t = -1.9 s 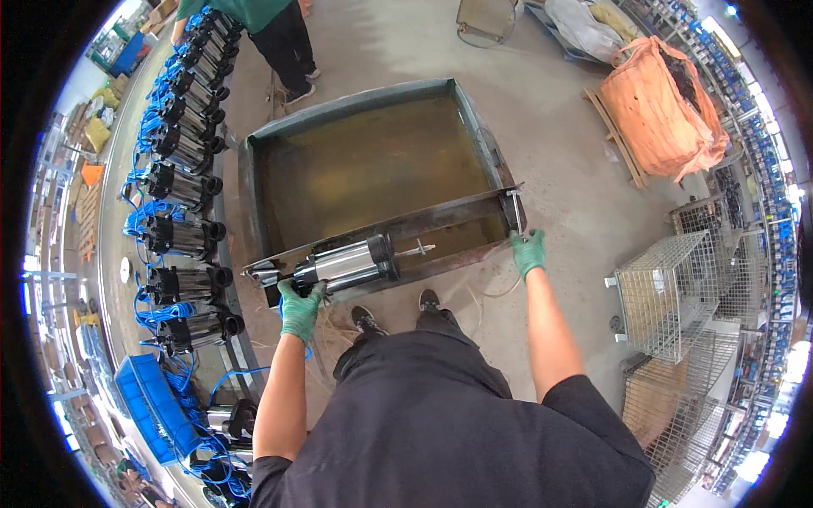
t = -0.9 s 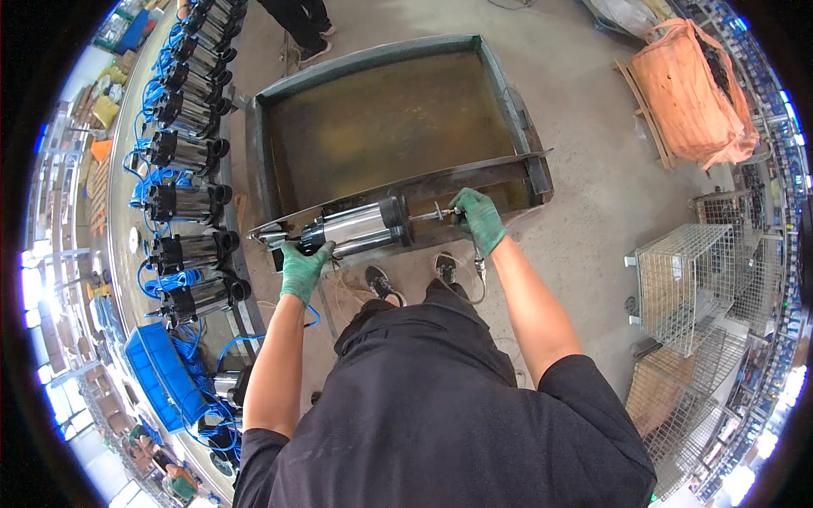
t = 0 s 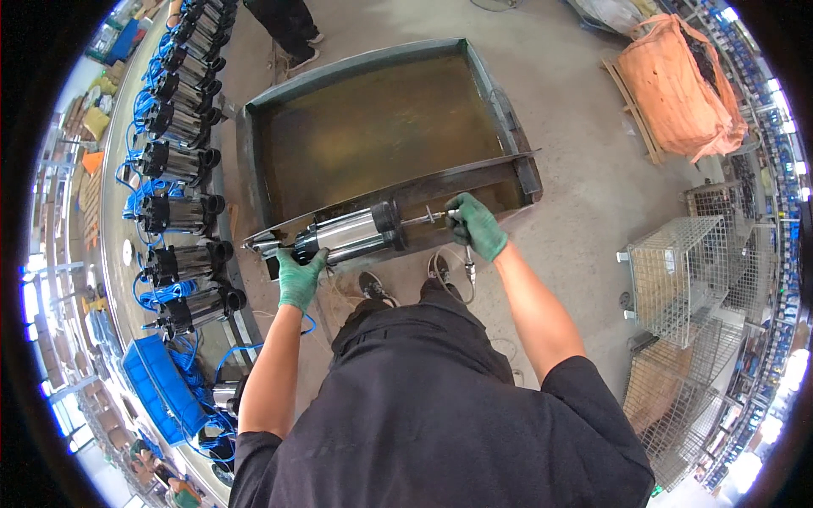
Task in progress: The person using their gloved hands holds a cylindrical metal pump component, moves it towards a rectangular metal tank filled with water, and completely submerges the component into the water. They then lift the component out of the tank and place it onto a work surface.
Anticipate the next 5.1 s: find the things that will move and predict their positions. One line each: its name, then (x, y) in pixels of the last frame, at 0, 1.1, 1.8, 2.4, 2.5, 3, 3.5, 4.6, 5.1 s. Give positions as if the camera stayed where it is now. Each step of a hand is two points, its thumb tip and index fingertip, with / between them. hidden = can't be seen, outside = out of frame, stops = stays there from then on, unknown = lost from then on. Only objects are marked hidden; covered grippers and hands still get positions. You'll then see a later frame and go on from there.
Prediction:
metal air tool with hose: (465, 241) (536, 174) (523, 180) stops
left hand: (326, 252)/(300, 246) (333, 248)/(306, 246) (262, 235)/(263, 236) (264, 256)/(272, 257) (270, 257)/(278, 256) (286, 261)/(287, 247) (293, 264)/(290, 246) (294, 257)/(298, 253) (287, 251)/(285, 255)
right hand: (456, 207)/(451, 209) (527, 159)/(538, 156) (376, 193)/(382, 191) stops

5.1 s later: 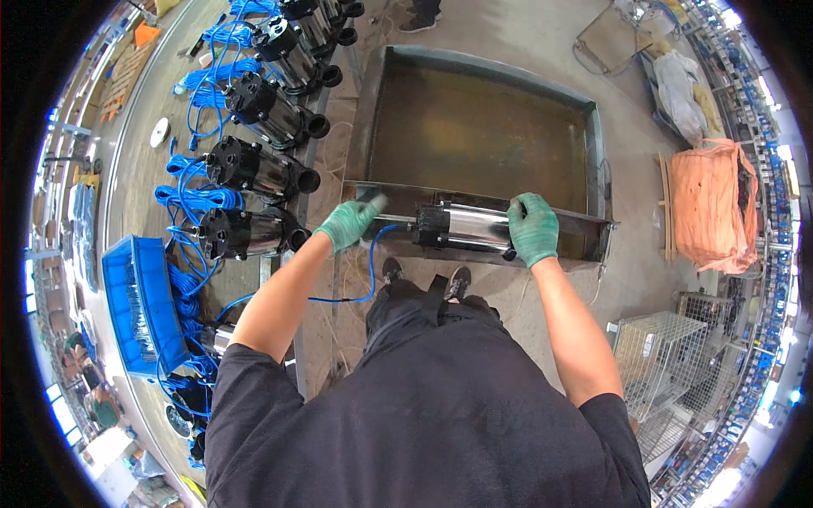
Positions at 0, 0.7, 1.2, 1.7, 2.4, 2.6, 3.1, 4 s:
metal air tool with hose: (606, 243) (606, 243) (606, 243) (606, 243) (598, 241) (550, 236) (353, 258) (345, 243)
left hand: (388, 212)/(376, 215) (378, 226)/(375, 211) (376, 223)/(376, 209) (371, 217)/(375, 208) (385, 234)/(380, 204) (502, 249)/(494, 201) (326, 214)/(338, 220) (355, 196)/(363, 211)
right hand: (515, 203)/(518, 204) (514, 202)/(517, 204) (515, 202)/(517, 203) (513, 204)/(515, 205) (588, 247)/(582, 250) (529, 263)/(526, 253) (507, 229)/(508, 216) (512, 208)/(512, 208)

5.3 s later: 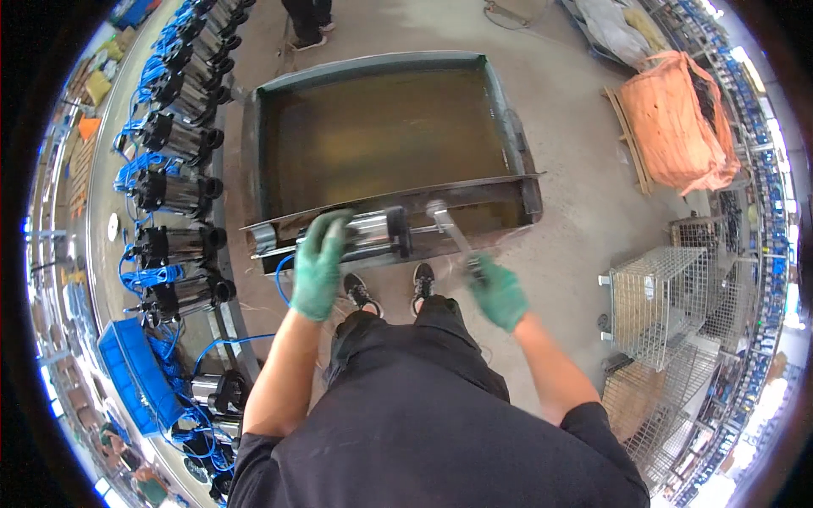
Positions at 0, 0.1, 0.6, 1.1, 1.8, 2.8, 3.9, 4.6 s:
cylindrical steel pump with blue cable: (363, 232) (353, 237) (357, 233) (361, 234) (393, 155) (365, 172) (368, 180) (368, 181)
metal air tool with hose: (453, 234) (533, 226) (533, 202) (529, 183) stops
left hand: (333, 226)/(340, 216) (302, 246)/(311, 241) (281, 300)/(270, 298) (273, 299)/(278, 300) (261, 211)/(264, 205) (283, 198)/(279, 202) (275, 195)/(271, 198) (274, 196)/(269, 202)
right hand: (469, 279)/(475, 260) (527, 265)/(535, 255) (533, 225)/(543, 218) (397, 214)/(396, 207) (411, 139)/(416, 131) (397, 153)/(400, 144) (476, 154)/(485, 159) (475, 154)/(484, 159)

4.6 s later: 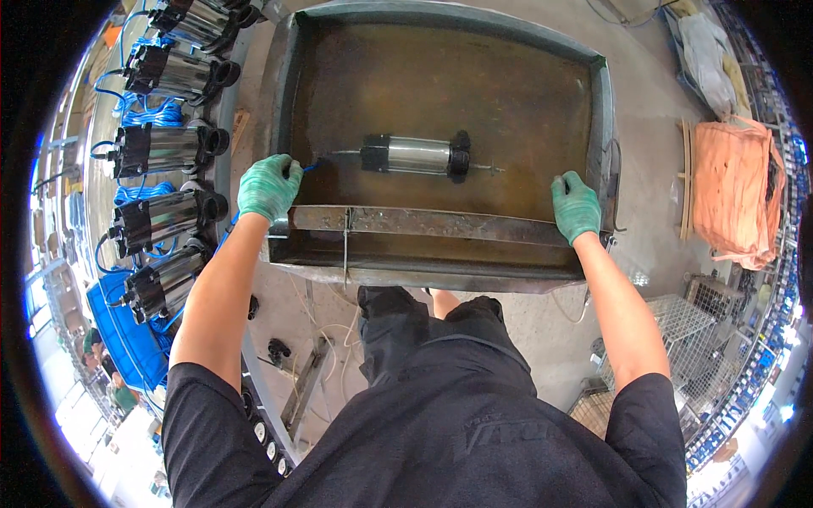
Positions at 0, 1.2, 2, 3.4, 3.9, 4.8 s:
right hand: (558, 177)/(564, 184) (557, 178)/(563, 185) (557, 178)/(563, 186) (557, 178)/(564, 184) (534, 173)/(544, 167) (459, 156)/(479, 137)

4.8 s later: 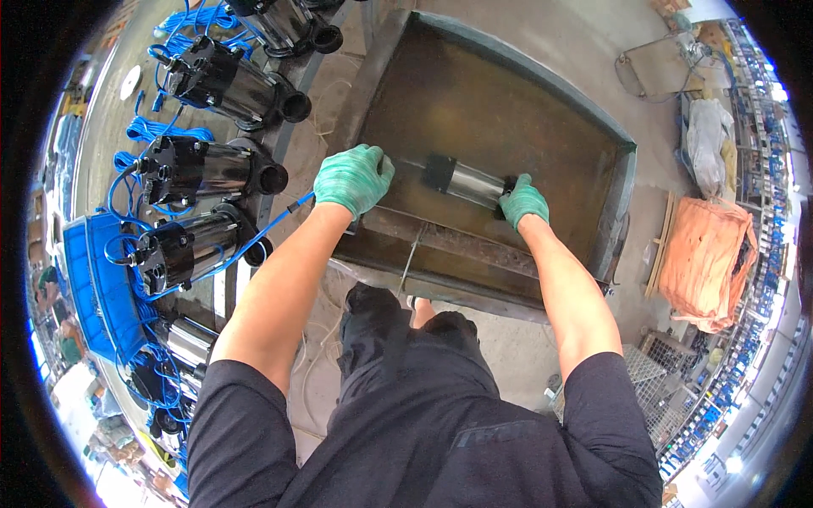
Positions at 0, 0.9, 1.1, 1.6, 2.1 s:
cylindrical steel pump with blue cable: (473, 184) (491, 295) (472, 298) (455, 275) (458, 265)
left hand: (385, 159)/(373, 163) (193, 200)/(211, 207) (198, 249)/(219, 251) (317, 305)/(304, 286) (354, 224)/(354, 212)
right hand: (506, 195)/(524, 183) (546, 275)/(552, 260) (522, 281)/(530, 266) (510, 276)/(519, 259) (516, 274)/(523, 265)

